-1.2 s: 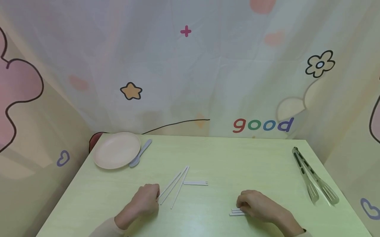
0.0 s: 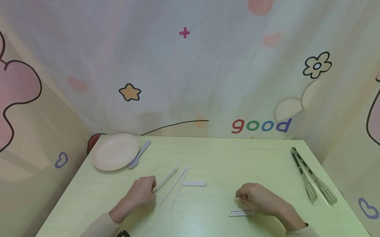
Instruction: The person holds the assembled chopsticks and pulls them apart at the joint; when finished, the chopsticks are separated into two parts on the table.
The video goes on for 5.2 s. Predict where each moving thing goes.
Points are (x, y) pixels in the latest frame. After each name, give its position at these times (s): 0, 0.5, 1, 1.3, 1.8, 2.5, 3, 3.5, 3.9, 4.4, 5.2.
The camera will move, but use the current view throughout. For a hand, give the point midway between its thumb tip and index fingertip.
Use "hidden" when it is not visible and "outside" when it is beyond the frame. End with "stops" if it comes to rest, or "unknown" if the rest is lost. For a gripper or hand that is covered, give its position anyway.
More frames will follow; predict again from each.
white chopstick tip half: (156, 188) (161, 170) (170, 159) (178, 155) (191, 153) (196, 152) (195, 156) (182, 155) (172, 154) (182, 158) (195, 165)
white chopstick handle half: (171, 172) (178, 159) (190, 150) (199, 149) (213, 151) (214, 151) (214, 156) (254, 150) (247, 156) (246, 160) (245, 177)
left hand: (157, 186) (161, 170) (169, 159) (175, 155) (186, 151) (196, 151) (194, 153) unknown
right hand: (237, 194) (236, 179) (233, 166) (229, 160) (221, 152) (215, 152) (215, 154) (251, 148) (245, 154) (244, 159) (242, 174)

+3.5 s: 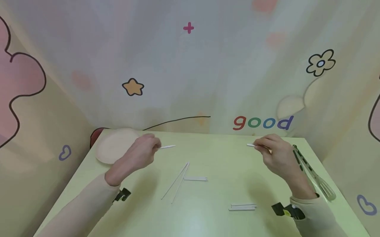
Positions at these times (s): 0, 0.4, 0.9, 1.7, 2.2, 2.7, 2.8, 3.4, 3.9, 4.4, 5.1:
white chopstick tip half: (184, 150) (175, 149) (184, 153) (197, 160) (199, 165) (199, 169) (199, 170) (199, 175) stops
white chopstick handle half: (256, 146) (249, 152) (248, 156) (246, 173) (244, 181) (243, 186) (243, 187) (243, 191) stops
right hand: (253, 144) (246, 151) (245, 155) (244, 169) (242, 177) (241, 182) (241, 183) (240, 187) (240, 188) stops

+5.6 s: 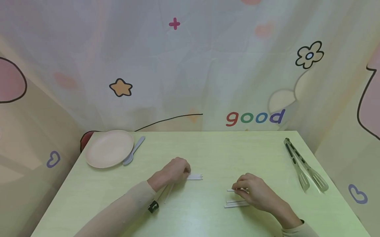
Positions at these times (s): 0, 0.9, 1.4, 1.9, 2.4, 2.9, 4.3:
white chopstick handle half: (236, 190) (235, 193) (235, 194) (234, 196) (235, 197) (235, 199) (238, 200)
white chopstick tip half: (170, 194) (170, 194) (170, 192) (170, 190) (169, 190) (168, 190) (169, 159)
white chopstick handle half: (178, 174) (178, 174) (178, 174) (178, 173) (177, 173) (177, 173) (187, 149)
left hand: (191, 170) (178, 177) (174, 185) (173, 186) (171, 186) (169, 187) (170, 157)
right hand: (232, 186) (232, 189) (231, 190) (230, 191) (231, 192) (231, 193) (229, 163)

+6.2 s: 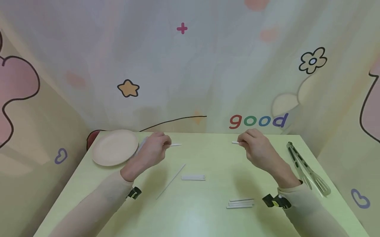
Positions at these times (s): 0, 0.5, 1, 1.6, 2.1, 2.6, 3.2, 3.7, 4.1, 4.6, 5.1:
white chopstick tip half: (172, 145) (180, 146) (187, 150) (193, 156) (195, 160) (195, 165) (197, 169) (197, 172) stops
white chopstick handle half: (240, 143) (240, 147) (242, 154) (242, 162) (242, 169) (240, 175) (239, 181) (240, 185) (240, 186) (240, 188) (240, 191)
left hand: (172, 143) (180, 145) (187, 149) (192, 154) (194, 158) (195, 162) (196, 165) (196, 168) (196, 169) stops
right hand: (239, 141) (238, 145) (240, 151) (241, 159) (241, 166) (239, 171) (237, 177) (237, 180) (238, 181) (236, 183) (236, 185)

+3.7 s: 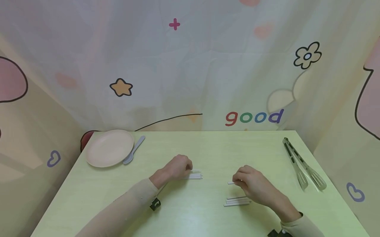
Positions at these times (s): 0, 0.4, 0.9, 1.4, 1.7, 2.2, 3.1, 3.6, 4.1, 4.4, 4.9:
white chopstick handle half: (236, 183) (236, 184) (236, 186) (236, 188) (236, 190) (235, 193) (235, 195) stops
left hand: (193, 167) (193, 168) (192, 169) (193, 170) (193, 170) (192, 169) (192, 168) (183, 167) (169, 177) (166, 181) (166, 182)
right hand: (233, 178) (234, 179) (233, 181) (233, 183) (232, 185) (231, 187) stops

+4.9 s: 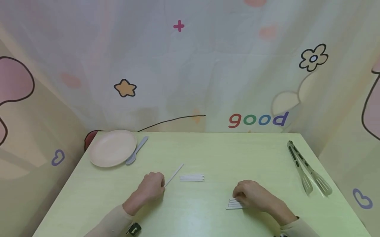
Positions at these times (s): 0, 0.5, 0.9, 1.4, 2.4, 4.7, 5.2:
white chopstick tip half: (164, 187) (163, 186) (162, 184) (163, 173) (179, 157) hidden (178, 151)
white chopstick handle half: (177, 172) (176, 172) (176, 170) (178, 161) (200, 151) (252, 155) (243, 164)
left hand: (168, 183) (166, 183) (165, 179) (165, 170) (179, 155) unknown
right hand: (234, 192) (235, 191) (234, 187) (234, 177) (228, 157) (250, 153) (242, 161)

